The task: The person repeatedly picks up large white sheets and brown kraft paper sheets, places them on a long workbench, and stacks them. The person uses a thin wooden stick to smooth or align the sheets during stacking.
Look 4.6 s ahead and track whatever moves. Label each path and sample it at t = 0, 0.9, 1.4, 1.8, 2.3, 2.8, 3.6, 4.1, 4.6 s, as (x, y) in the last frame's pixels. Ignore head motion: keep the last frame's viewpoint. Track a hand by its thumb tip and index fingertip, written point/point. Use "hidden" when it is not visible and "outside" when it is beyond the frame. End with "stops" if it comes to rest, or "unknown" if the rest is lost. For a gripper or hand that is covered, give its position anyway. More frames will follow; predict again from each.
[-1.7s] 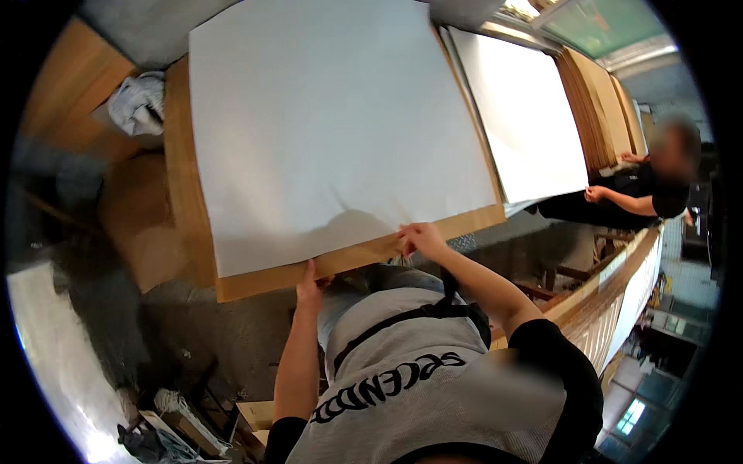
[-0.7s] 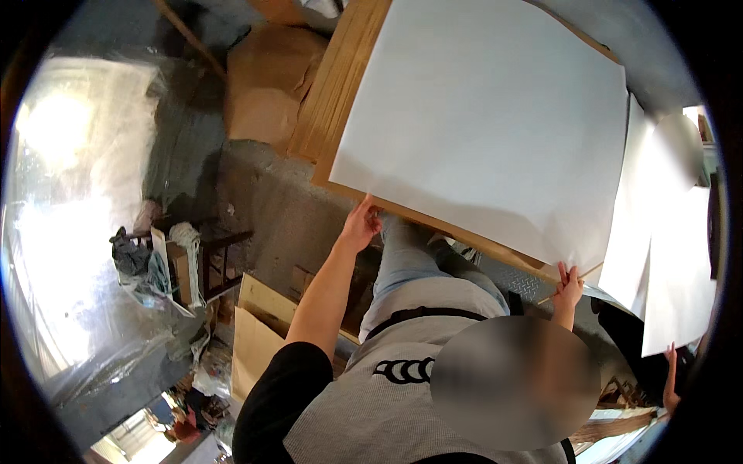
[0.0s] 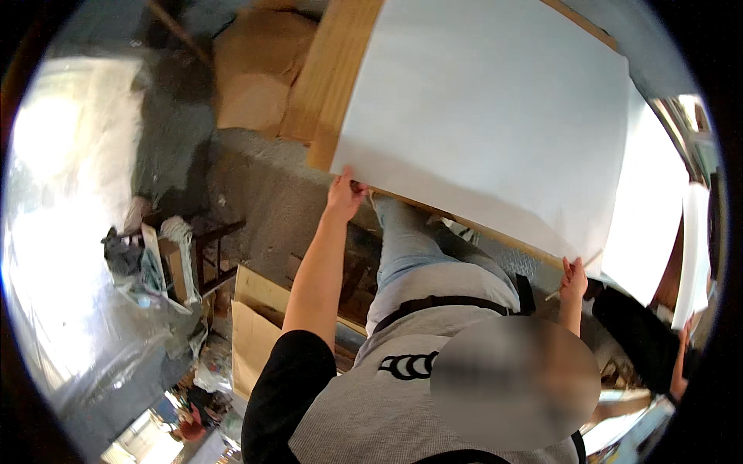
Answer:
thin wooden stick: (576, 274) (548, 268) (548, 266) (563, 282) (562, 279) (539, 253) (572, 455) outside outside
large white sheet: (493, 122) (512, 130) (521, 128) (524, 130) (519, 127) (522, 123) hidden hidden hidden
bunch of brown kraft paper sheets: (459, 223) (366, 37) (379, 24) (390, 20) (389, 21) (398, 16) (675, 376) hidden outside
left hand: (345, 168)/(352, 172) (330, 164)/(334, 172) (323, 160)/(329, 170) (321, 161)/(328, 170) (319, 160)/(327, 170) (358, 155)/(364, 165) unknown
right hand: (580, 259)/(574, 262) (550, 253)/(542, 259) (548, 256)/(541, 258) (575, 269)/(573, 271) (573, 264)/(565, 266) (538, 242)/(525, 246) (584, 447)/(581, 438) outside outside

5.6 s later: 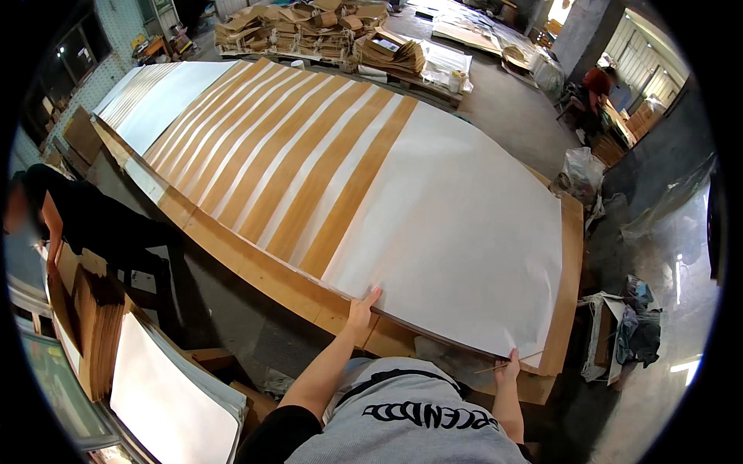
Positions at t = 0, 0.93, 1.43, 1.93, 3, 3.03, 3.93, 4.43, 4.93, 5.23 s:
thin wooden stick: (509, 363) (513, 358) (512, 360) (507, 360) (498, 360) (498, 360) (458, 368) (388, 417) outside outside
large white sheet: (453, 232) (437, 243) (438, 244) (443, 236) (474, 258) (477, 257) (446, 240) (446, 240) (446, 240) hidden
bunch of brown kraft paper sheets: (569, 278) (557, 287) (560, 291) (561, 288) (571, 296) (572, 295) (571, 281) hidden hidden hidden
left hand: (378, 289)/(379, 288) (317, 273)/(319, 276) (317, 271)/(320, 275) (314, 271)/(313, 275) (377, 311)/(383, 303) (377, 311)/(383, 302) (391, 322)/(394, 312) (382, 429)/(380, 427) outside outside
right hand: (516, 350)/(512, 346) (519, 345)/(513, 342) (517, 346)/(511, 343) (514, 346)/(509, 344) (503, 349)/(499, 348) (503, 348)/(498, 347) (459, 372)/(458, 376) (390, 416)/(389, 413) outside outside

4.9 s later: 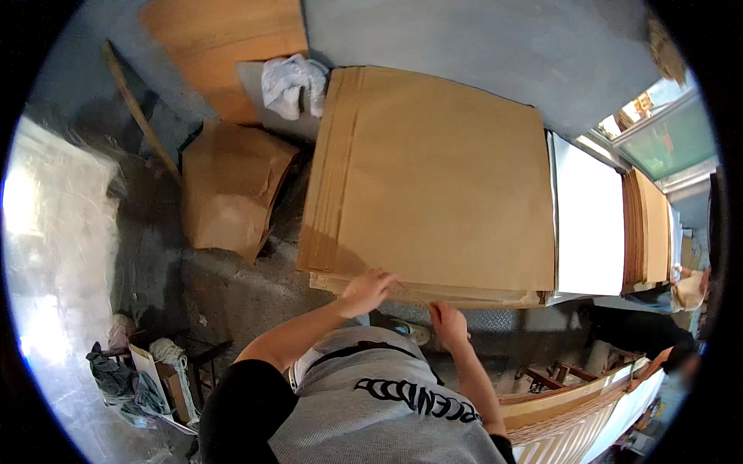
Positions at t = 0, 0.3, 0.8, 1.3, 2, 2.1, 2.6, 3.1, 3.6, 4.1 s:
thin wooden stick: (427, 306) (396, 224) (394, 218) (418, 215) (430, 211) (456, 198) (449, 213) (443, 260) (378, 237) (381, 243)
left hand: (390, 289)/(394, 279) (336, 259)/(340, 243) (335, 268)/(342, 253) (330, 269)/(337, 257) (330, 272)/(335, 259) (330, 273)/(336, 260) (324, 272)/(335, 259) (329, 271)/(336, 258) (338, 237)/(337, 240) (344, 249)/(339, 251)
right hand: (433, 309)/(435, 308) (395, 225)/(383, 216) (397, 218)/(386, 214) (420, 215)/(411, 210) (434, 212)/(429, 208) (447, 197)/(449, 197) (447, 217)/(440, 207) (446, 266)/(440, 255) (376, 238)/(369, 228) (377, 244)/(377, 240)

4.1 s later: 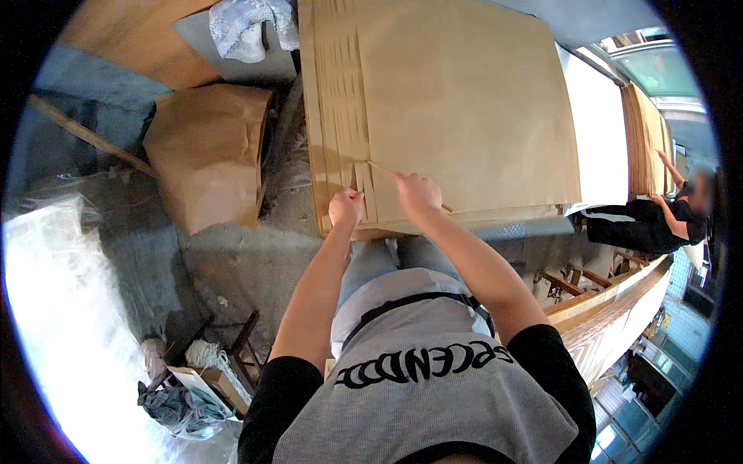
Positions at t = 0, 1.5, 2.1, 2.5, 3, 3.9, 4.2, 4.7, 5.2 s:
thin wooden stick: (407, 184) (521, 226) (533, 205) (523, 204) (531, 208) (531, 228) (508, 227) (398, 173) (413, 172)
bunch of brown kraft paper sheets: (459, 110) (483, 113) (483, 124) (478, 121) (469, 102) (446, 130) (447, 129) (449, 116) (458, 110)
left hand: (361, 195)/(355, 198) (408, 226)/(404, 228) (408, 195)/(411, 202) (402, 206)/(403, 215) (399, 204)/(401, 209) (428, 221)/(430, 225) (430, 216)/(432, 223) (428, 219)/(429, 225) (421, 217)/(423, 221)
right hand: (404, 187)/(401, 182) (519, 220)/(519, 219) (525, 203)/(525, 210) (515, 202)/(513, 215) (521, 197)/(522, 204) (530, 223)/(524, 227) (504, 222)/(499, 229) (393, 174)/(380, 168) (395, 176)/(392, 173)

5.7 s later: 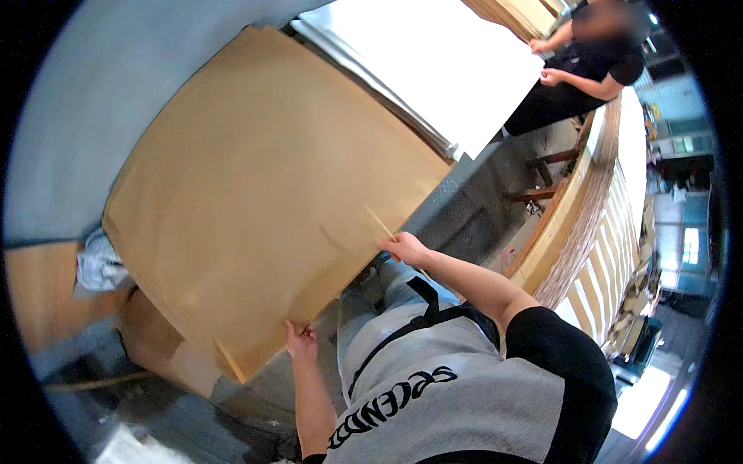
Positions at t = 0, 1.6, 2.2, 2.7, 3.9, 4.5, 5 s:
thin wooden stick: (397, 242) (469, 126) (297, 278) (288, 305) (467, 126) (467, 130) (478, 138)
bunch of brown kraft paper sheets: (279, 197) (261, 181) (208, 254) (208, 293) (227, 316) (232, 315) (210, 318)
large white sheet: hidden (417, 47) (301, 167) (253, 180) (270, 188) (276, 203) (282, 200)
left hand: (285, 321)/(297, 319) (294, 315)/(304, 313) (309, 295)/(315, 289) (308, 297)/(315, 291) (283, 335)/(287, 338) (286, 339)/(292, 342) (285, 345)/(288, 349)
right hand: (379, 245)/(386, 256) (467, 114)/(468, 117) (272, 270)/(275, 269) (291, 311)/(292, 311) (451, 125)/(455, 128) (452, 124)/(452, 126) (467, 129)/(467, 131)

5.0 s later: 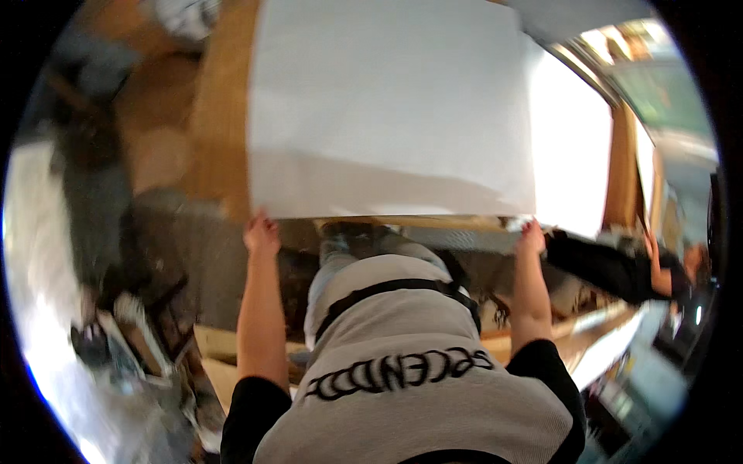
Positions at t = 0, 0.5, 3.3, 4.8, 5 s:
thin wooden stick: (533, 232) (477, 224) hidden (255, 345) (261, 349)
bunch of brown kraft paper sheets: (232, 128) (232, 95) outside (275, 437) (270, 437)
large white sheet: (389, 116) (401, 111) outside (359, 418) (359, 423)
left hand: (262, 212)/(259, 217) (245, 209)/(238, 209) unknown
right hand: (533, 219)/(531, 221) (476, 212)/(467, 218) outside (262, 351)/(265, 348) (267, 356)/(270, 353)

